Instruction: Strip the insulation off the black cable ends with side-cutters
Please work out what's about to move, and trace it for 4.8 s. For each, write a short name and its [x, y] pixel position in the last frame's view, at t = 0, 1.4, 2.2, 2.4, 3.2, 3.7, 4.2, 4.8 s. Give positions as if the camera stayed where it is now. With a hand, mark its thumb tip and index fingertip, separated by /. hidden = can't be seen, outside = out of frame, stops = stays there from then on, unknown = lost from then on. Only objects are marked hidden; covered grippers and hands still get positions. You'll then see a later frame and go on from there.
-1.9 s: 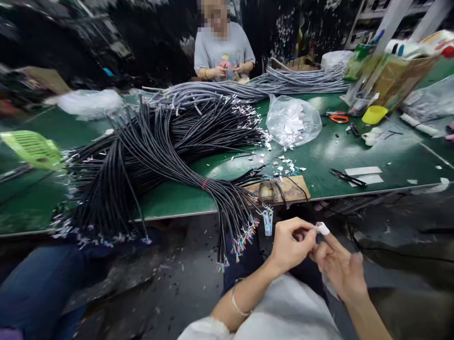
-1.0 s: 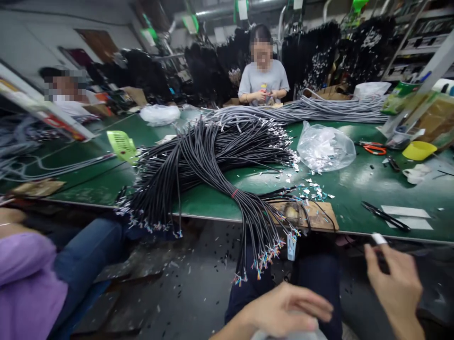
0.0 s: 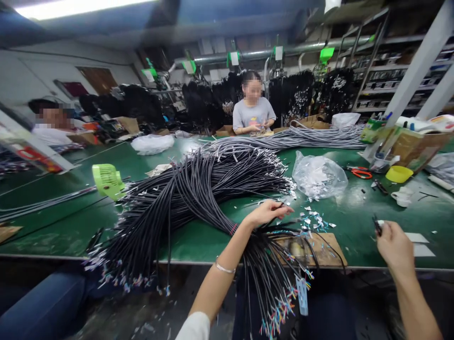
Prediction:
black side-cutters: [377, 227] [352, 224] [373, 224] [350, 221] [341, 218] stops
single black cable: [279, 205] hidden hidden hidden [282, 222] [281, 221] [282, 216] [283, 211]
left hand: [289, 208]/[290, 212] [380, 221]/[375, 220] unknown
right hand: [375, 223]/[375, 223] [347, 220]/[350, 213] outside [352, 226]/[355, 220] [346, 220]/[343, 219] [342, 220]/[345, 218] [345, 220]/[341, 219] [344, 219]/[340, 218]

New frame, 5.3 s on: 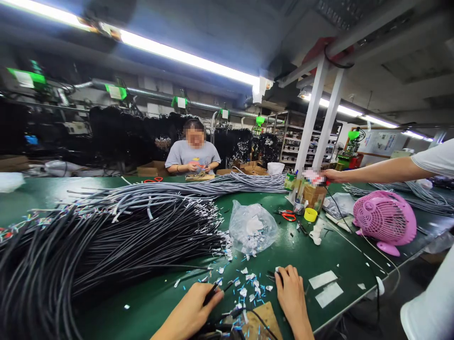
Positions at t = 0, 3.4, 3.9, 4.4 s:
black side-cutters: [276, 275] hidden [278, 274] [245, 241]
single black cable: [211, 294] hidden [211, 275] [204, 264]
left hand: [224, 290]/[219, 305] [221, 282]/[224, 287] [223, 281]/[218, 283] [213, 267]/[208, 285]
right hand: [279, 273]/[277, 272] [249, 256]/[246, 248] [276, 278]/[276, 269] [243, 242]/[246, 241]

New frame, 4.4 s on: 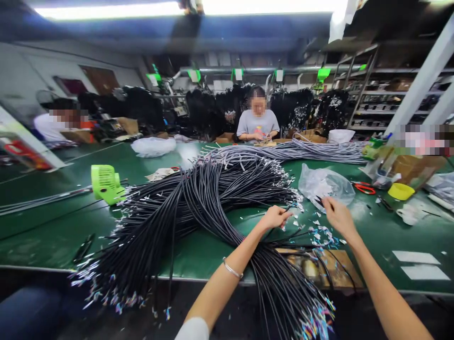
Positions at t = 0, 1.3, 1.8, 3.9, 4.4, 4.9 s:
black side-cutters: [320, 202] [309, 210] [308, 204] hidden hidden [338, 234]
left hand: [295, 214]/[290, 225] [294, 208]/[290, 214] [295, 213]/[290, 216] [294, 227]/[295, 223] [298, 225]/[297, 222] [331, 193]/[334, 195]
right hand: [319, 203]/[320, 202] [296, 207]/[300, 215] [296, 204]/[297, 211] unknown

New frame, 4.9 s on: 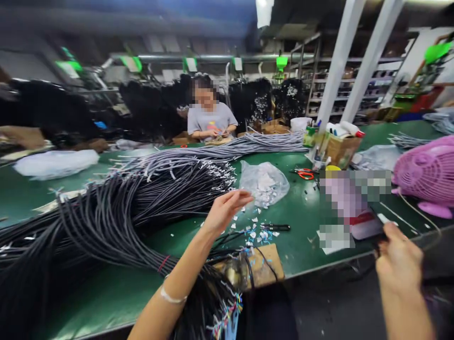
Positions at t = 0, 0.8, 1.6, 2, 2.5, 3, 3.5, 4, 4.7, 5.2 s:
left hand: [241, 195]/[249, 195] [298, 220]/[305, 227] [298, 222]/[305, 233] [300, 225]/[306, 237] [301, 226]/[307, 236] [300, 225]/[306, 237] [301, 225]/[307, 237] stops

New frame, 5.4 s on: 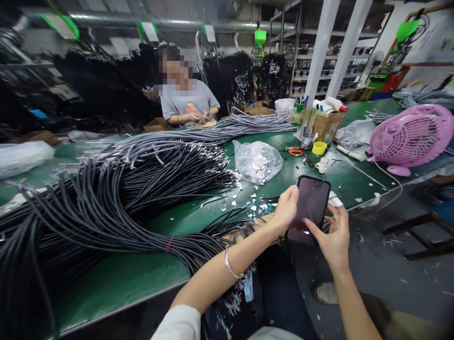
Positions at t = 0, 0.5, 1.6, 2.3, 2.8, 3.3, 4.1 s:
right hand: [307, 219]/[333, 199] [308, 221]/[332, 200] [310, 237]/[319, 216] [309, 230]/[322, 210] [308, 233]/[320, 213] [313, 233]/[317, 216] [297, 242]/[327, 216]

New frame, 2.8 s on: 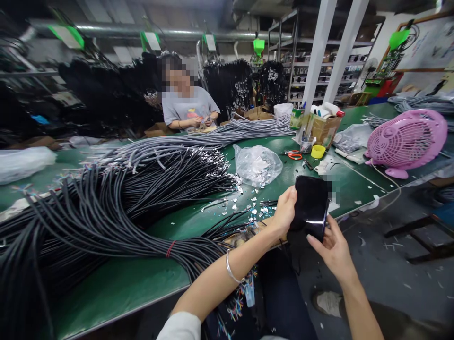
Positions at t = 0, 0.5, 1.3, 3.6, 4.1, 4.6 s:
black smartphone: [310, 207] [310, 210] [310, 213] [329, 109] [331, 110] [326, 107]
right hand: [309, 235]/[320, 215] [313, 235]/[317, 219] [298, 244]/[327, 218] [330, 116]/[340, 102] [328, 119]/[345, 104] [316, 152]/[319, 142]

